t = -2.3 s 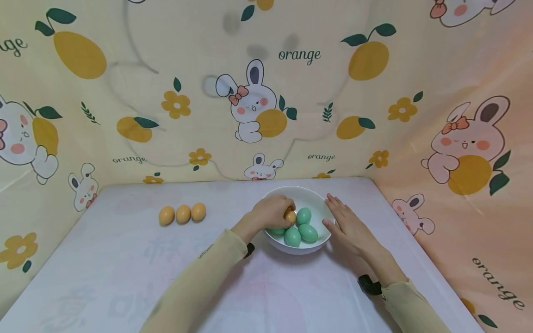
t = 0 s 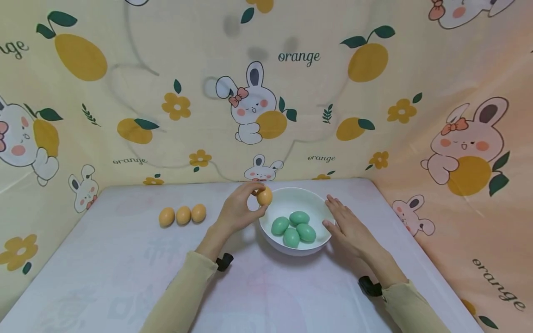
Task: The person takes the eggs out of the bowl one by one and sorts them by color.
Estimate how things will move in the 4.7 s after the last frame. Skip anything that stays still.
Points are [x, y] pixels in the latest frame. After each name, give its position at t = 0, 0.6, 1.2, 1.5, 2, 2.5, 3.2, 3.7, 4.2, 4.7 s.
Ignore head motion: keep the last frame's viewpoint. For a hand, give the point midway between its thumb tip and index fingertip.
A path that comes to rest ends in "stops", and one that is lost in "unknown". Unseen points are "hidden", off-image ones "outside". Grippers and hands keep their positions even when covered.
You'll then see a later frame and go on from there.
tan egg: [264, 197] [238, 197] [221, 204] [215, 207] [214, 211] stops
left hand: [270, 198] [245, 198] [227, 205] [223, 207] [221, 211] [219, 211] [220, 210] [230, 196] [251, 195] [280, 203]

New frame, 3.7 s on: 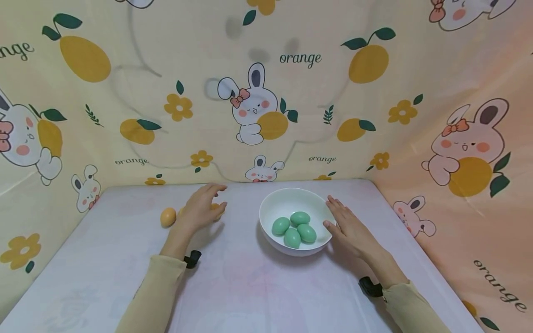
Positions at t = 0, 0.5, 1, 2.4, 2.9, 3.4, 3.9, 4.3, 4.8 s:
green egg: [281, 227] [281, 227] [281, 227] [282, 226] [283, 225] [287, 218] [275, 208] [255, 209] [227, 219]
left hand: [231, 196] [253, 196] [281, 203] [289, 228] [290, 227] [294, 220] [283, 210] [262, 211] [236, 221]

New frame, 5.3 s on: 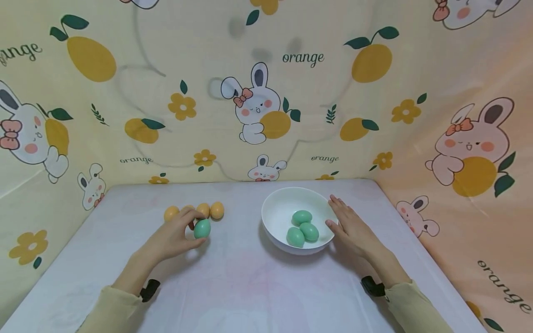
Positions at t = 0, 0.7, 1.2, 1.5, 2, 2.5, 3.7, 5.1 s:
green egg: [202, 228] [172, 242] [159, 247] [158, 247] [158, 247] [152, 250] stops
left hand: [211, 231] [181, 243] [168, 248] [168, 248] [168, 247] [184, 225] [268, 210] [310, 217]

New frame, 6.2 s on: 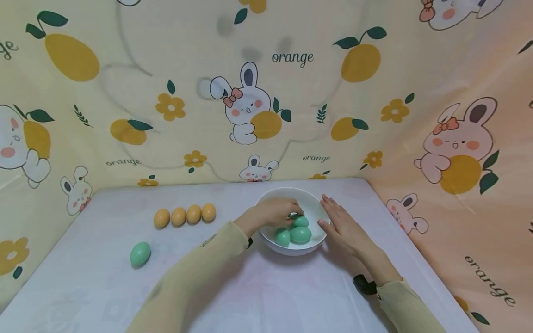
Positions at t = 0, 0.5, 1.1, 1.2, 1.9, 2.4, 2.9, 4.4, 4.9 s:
green egg: [301, 222] [300, 221] [296, 213] [294, 211] [264, 207] [237, 212] [205, 222] [163, 247] [161, 248]
left hand: [304, 219] [305, 221] [306, 215] [304, 212] [274, 206] [247, 210] [217, 223] [177, 246] [174, 248]

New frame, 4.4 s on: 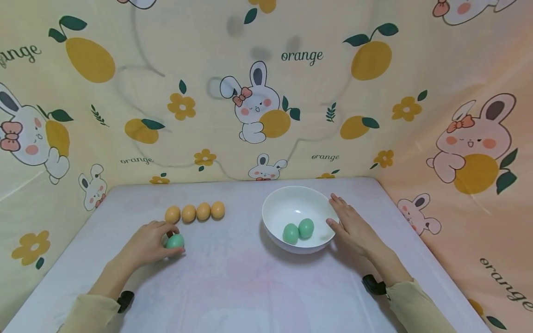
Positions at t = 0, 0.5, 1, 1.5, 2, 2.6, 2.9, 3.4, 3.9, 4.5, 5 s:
left hand: [187, 243] [185, 244] [183, 244] [187, 239] [203, 226] [249, 217] [271, 214] [302, 217] [313, 221] [315, 228] [315, 227]

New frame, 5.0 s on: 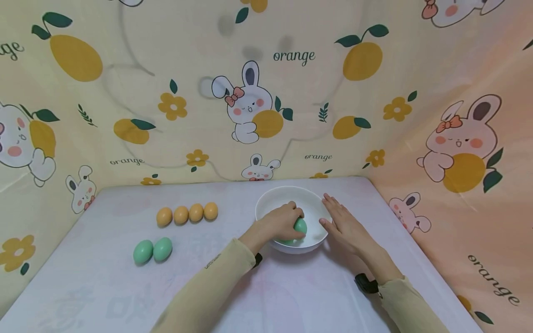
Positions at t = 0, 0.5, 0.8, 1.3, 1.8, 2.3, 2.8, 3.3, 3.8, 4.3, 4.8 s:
green egg: [300, 228] [301, 224] [300, 222] [289, 217] [262, 215] [232, 220] [207, 229] [193, 240] [184, 246] [181, 247] [180, 247]
left hand: [309, 227] [310, 224] [309, 222] [297, 218] [270, 216] [242, 221] [217, 230] [201, 240] [193, 248] [190, 248] [189, 248]

